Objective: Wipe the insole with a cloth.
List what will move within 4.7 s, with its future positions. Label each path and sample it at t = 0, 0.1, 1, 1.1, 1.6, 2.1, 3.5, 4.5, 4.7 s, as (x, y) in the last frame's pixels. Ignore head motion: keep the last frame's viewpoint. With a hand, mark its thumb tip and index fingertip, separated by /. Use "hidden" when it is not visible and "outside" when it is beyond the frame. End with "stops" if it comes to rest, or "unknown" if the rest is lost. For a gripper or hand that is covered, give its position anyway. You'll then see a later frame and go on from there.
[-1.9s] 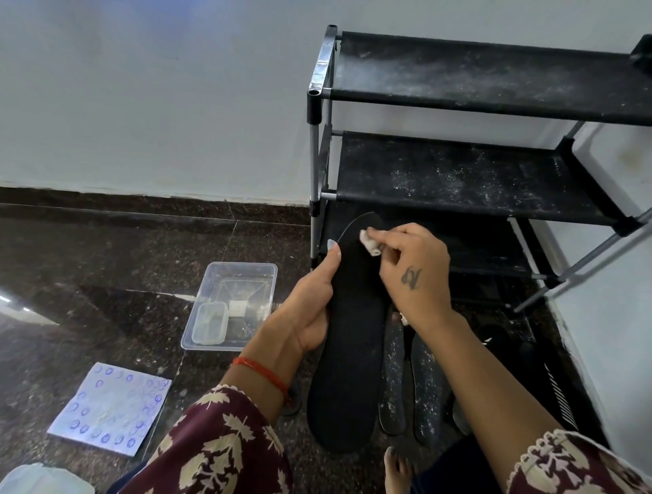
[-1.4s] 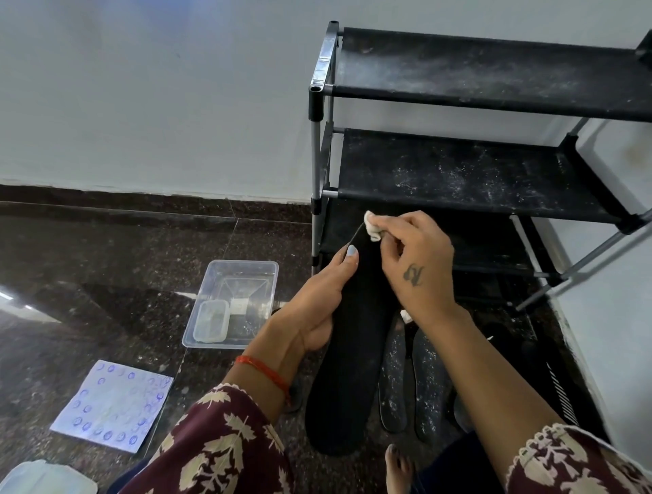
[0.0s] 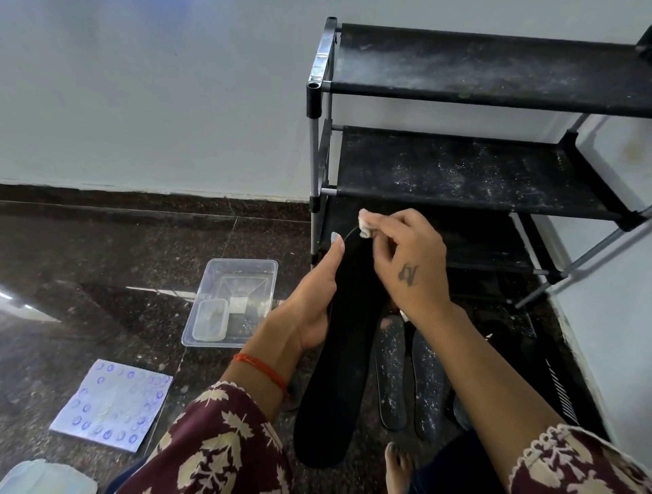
black insole: (344, 344) (346, 344) (325, 316) (325, 315) (341, 259) (333, 258) (316, 330) (332, 321) (331, 325)
small white cloth: (365, 226) (383, 229) (370, 300) (363, 307) (363, 261) (363, 282) (329, 340) (371, 328) (405, 355)
left hand: (340, 236)/(389, 264) (337, 235)/(385, 261) (277, 224)/(338, 227) (276, 224)/(338, 226) (320, 236)/(369, 249) (318, 236)/(360, 247) (304, 344)/(304, 340) (336, 335)/(335, 334) (362, 348)/(360, 345)
right hand: (380, 230)/(365, 209) (389, 230)/(379, 213) (363, 297)/(357, 295) (354, 303)/(350, 301) (365, 258)/(362, 255) (363, 282)/(357, 278) (328, 339)/(326, 342) (368, 328)/(367, 327) (399, 348)/(401, 352)

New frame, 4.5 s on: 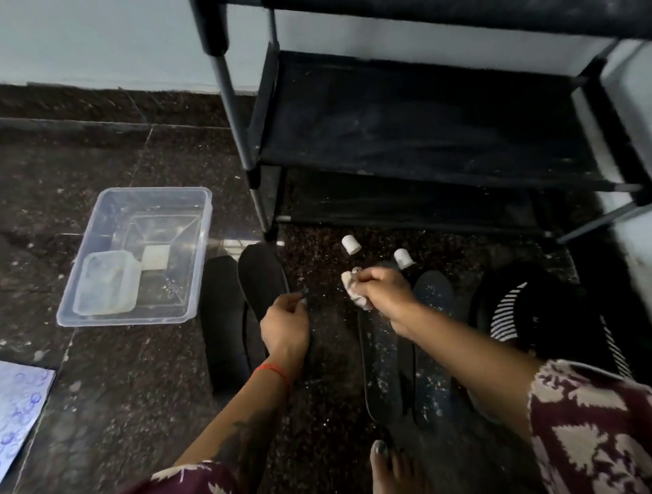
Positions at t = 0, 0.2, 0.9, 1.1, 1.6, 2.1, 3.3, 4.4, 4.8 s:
black insole: (267, 304) (230, 275) stops
dusty dark grey insole: (382, 351) (382, 351) (394, 326) (419, 294) hidden (571, 489) (590, 462) outside outside
small white cloth: (354, 288) (405, 323) (410, 319) (455, 286) hidden hidden (505, 110) (625, 13) (499, 105)
left hand: (300, 299)/(300, 295) (341, 315)/(339, 309) (361, 313)/(368, 314) (362, 274)/(373, 278) (320, 125)/(548, 232) unknown
right hand: (349, 287)/(348, 287) (396, 313)/(399, 319) (399, 310)/(404, 317) (442, 282)/(444, 290) unknown

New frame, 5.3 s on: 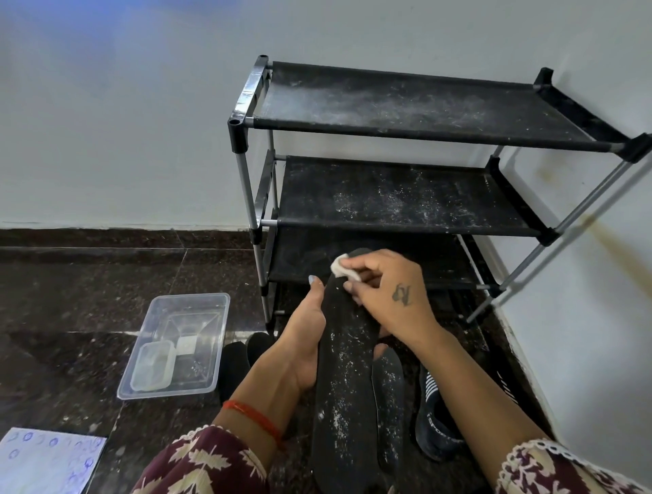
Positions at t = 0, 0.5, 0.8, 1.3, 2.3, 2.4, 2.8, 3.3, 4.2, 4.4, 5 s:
dusty dark grey insole: (346, 371) (340, 362) (339, 363) (341, 362) (353, 331) (351, 334) (341, 319) (341, 320) (341, 318) (352, 299) (343, 285)
small white cloth: (344, 268) (365, 290) (319, 300) (352, 282) (373, 270) (369, 275) (342, 336) (322, 321) (335, 361) (345, 316) (349, 305)
left hand: (319, 273)/(377, 295) (302, 272)/(363, 296) (302, 271)/(362, 300) (303, 269)/(366, 293) (326, 273)/(382, 296) (330, 275)/(385, 299) (314, 273)/(371, 295) (314, 271)/(370, 297) (314, 272)/(370, 294) (329, 283)/(371, 293) (320, 269)/(373, 283)
right hand: (346, 285)/(339, 260) (381, 289)/(362, 284) (329, 314)/(316, 298) (365, 291)/(352, 283) (377, 277)/(374, 267) (373, 280)/(366, 274) (357, 335)/(339, 338) (327, 341)/(316, 323) (355, 360)/(334, 368) (367, 317)/(347, 322) (370, 309)/(352, 311)

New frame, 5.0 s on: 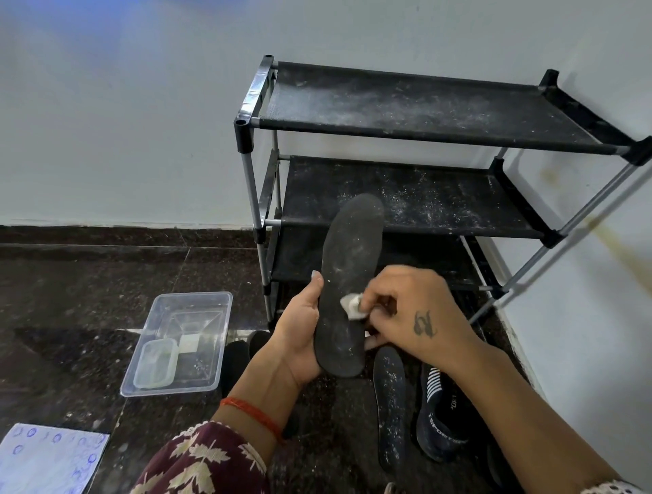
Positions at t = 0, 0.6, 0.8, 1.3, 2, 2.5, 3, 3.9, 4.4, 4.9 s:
small white cloth: (354, 306) (342, 354) (355, 291) (333, 363) (339, 375) (332, 343) (350, 316) (336, 332) (360, 314) (371, 363)
left hand: (324, 270)/(378, 284) (315, 271)/(369, 287) (324, 272)/(372, 280) (315, 269)/(370, 287) (307, 271)/(368, 289) (320, 271)/(373, 293) (326, 272)/(377, 292) (326, 274)/(380, 306) (324, 269)/(375, 289) (318, 270)/(370, 296)
right hand: (374, 310)/(357, 312) (366, 354)/(342, 355) (373, 309)/(352, 289) (355, 367)/(339, 373) (352, 378)/(345, 377) (338, 354)/(325, 342) (366, 325)/(347, 317) (344, 344)/(324, 331) (372, 320)/(352, 319) (388, 354)/(363, 368)

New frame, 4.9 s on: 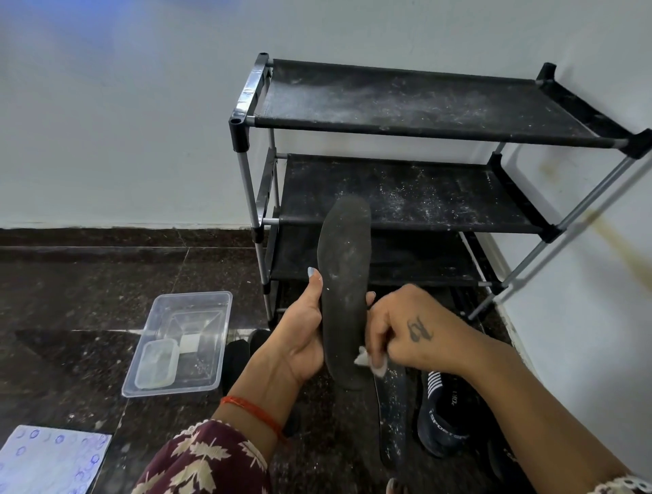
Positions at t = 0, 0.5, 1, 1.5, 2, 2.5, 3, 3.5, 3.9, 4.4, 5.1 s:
dusty dark grey insole: (344, 291) (344, 288) (347, 289) (343, 287) (341, 287) (338, 284) (337, 281) (352, 290) (357, 297) (363, 305) (363, 306)
small white cloth: (370, 361) (341, 390) (344, 342) (366, 310) (368, 390) (360, 351) (366, 295) (335, 304) (369, 263) (368, 267) (378, 260)
left hand: (316, 268)/(368, 293) (313, 268)/(366, 290) (321, 267)/(371, 286) (317, 266)/(367, 281) (314, 267)/(367, 287) (310, 268)/(361, 283) (311, 263)/(359, 275) (324, 273)/(369, 287) (337, 275)/(382, 280) (338, 276)/(390, 293) (348, 276)/(394, 303)
right hand: (387, 351)/(361, 366) (356, 374)/(328, 384) (359, 342)/(337, 347) (382, 315)/(362, 316) (383, 374)/(354, 388) (367, 355)/(350, 353) (374, 303)/(363, 285) (342, 304)/(325, 294) (376, 271)/(370, 254) (384, 271)/(374, 267) (389, 257)/(376, 245)

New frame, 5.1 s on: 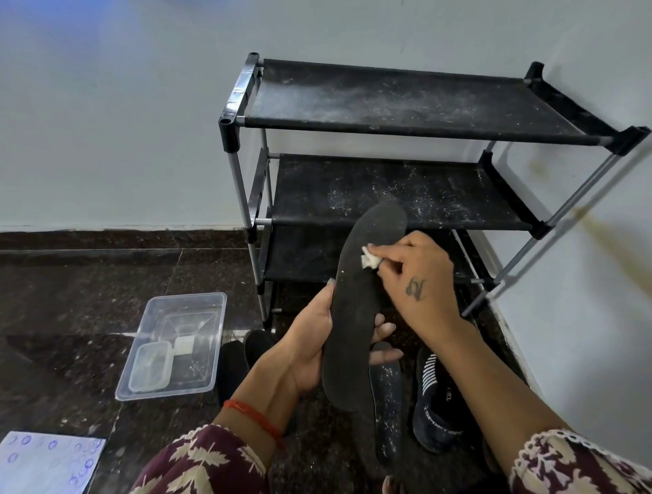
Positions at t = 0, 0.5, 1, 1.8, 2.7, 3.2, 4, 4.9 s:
dusty dark grey insole: (356, 305) (353, 303) (349, 302) (349, 304) (349, 301) (352, 301) (347, 301) (342, 305)
small white cloth: (370, 259) (340, 266) (332, 286) (353, 278) (375, 270) (383, 262) (369, 270) (327, 327)
left hand: (340, 275)/(386, 301) (346, 275)/(387, 298) (336, 269)/(386, 290) (324, 273)/(383, 293) (318, 272)/(375, 292) (321, 272)/(377, 291) (328, 272)/(373, 280) (329, 274)/(362, 284)
right hand: (381, 255)/(368, 244) (345, 264)/(341, 254) (325, 283)/(323, 273) (352, 277)/(350, 274) (377, 272)/(371, 263) (388, 263)/(384, 258) (378, 273)/(371, 265) (330, 325)/(325, 321)

